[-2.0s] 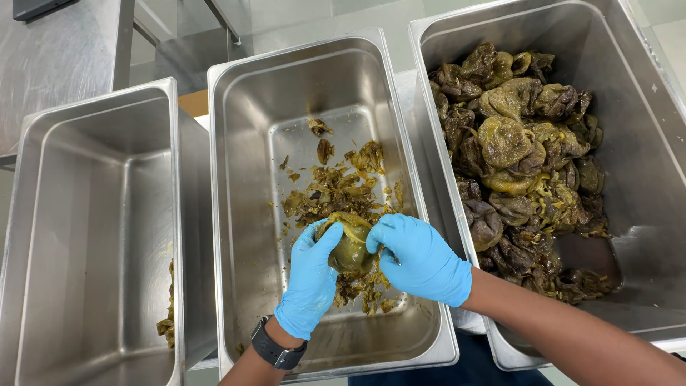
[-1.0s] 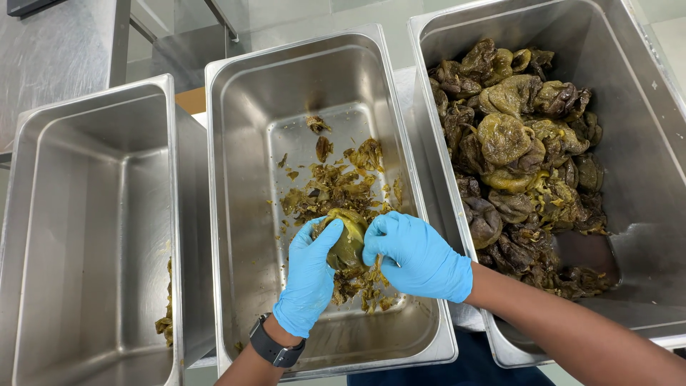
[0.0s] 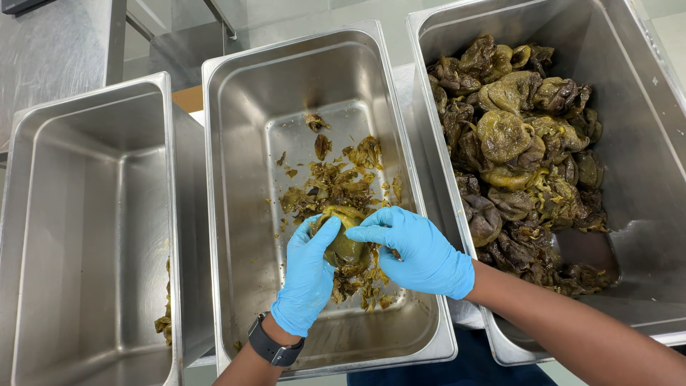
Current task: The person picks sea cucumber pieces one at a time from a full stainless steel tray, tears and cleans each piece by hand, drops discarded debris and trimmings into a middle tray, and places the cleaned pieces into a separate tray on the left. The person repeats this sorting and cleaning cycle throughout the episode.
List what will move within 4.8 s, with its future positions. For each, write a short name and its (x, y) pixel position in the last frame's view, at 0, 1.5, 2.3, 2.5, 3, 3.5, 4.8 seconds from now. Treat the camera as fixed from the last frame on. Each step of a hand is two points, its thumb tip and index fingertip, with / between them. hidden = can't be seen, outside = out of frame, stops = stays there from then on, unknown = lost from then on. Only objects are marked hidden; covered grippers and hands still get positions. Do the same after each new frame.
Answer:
olive-green sea cucumber piece: (343, 237) (339, 229) (333, 228) (332, 227) (331, 230) stops
left hand: (331, 224)/(331, 213) (317, 219)/(319, 210) (303, 213)/(316, 205) (304, 213)/(318, 205) (310, 215)/(319, 205) (313, 216)/(317, 206) (319, 220)/(320, 209)
right hand: (387, 250)/(349, 233) (388, 254)/(370, 247) (391, 248)/(372, 242) (385, 253)/(362, 247) (389, 253)/(363, 246) (390, 254)/(367, 254) (392, 254)/(360, 241)

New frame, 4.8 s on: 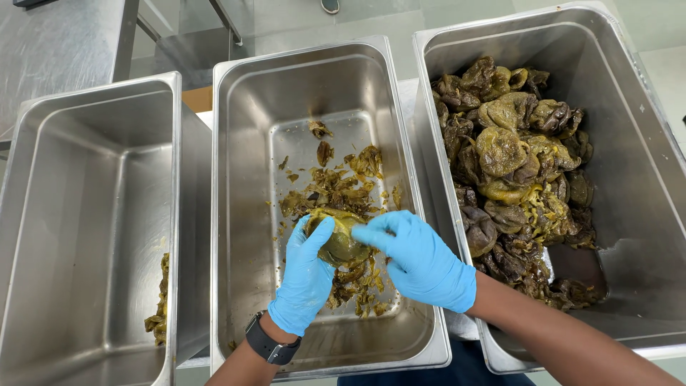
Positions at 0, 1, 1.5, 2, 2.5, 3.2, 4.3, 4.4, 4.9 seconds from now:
olive-green sea cucumber piece: (341, 237) (340, 236) (344, 239) (348, 243) (347, 242) (336, 229) (358, 244) (367, 247) (375, 236)
left hand: (326, 223)/(327, 213) (323, 220)/(324, 210) (326, 221)/(330, 210) (331, 223)/(332, 216) (328, 218)/(327, 211) (313, 212)/(314, 207) (343, 242)/(349, 217) (355, 252)/(360, 218) (333, 226)/(345, 216)
right hand: (396, 259)/(366, 245) (398, 244)/(366, 230) (372, 246)/(364, 218) (373, 252)/(363, 250) (378, 263)/(370, 265) (367, 283)/(364, 274) (381, 243)/(377, 207) (379, 246)/(373, 210) (393, 213)/(390, 212)

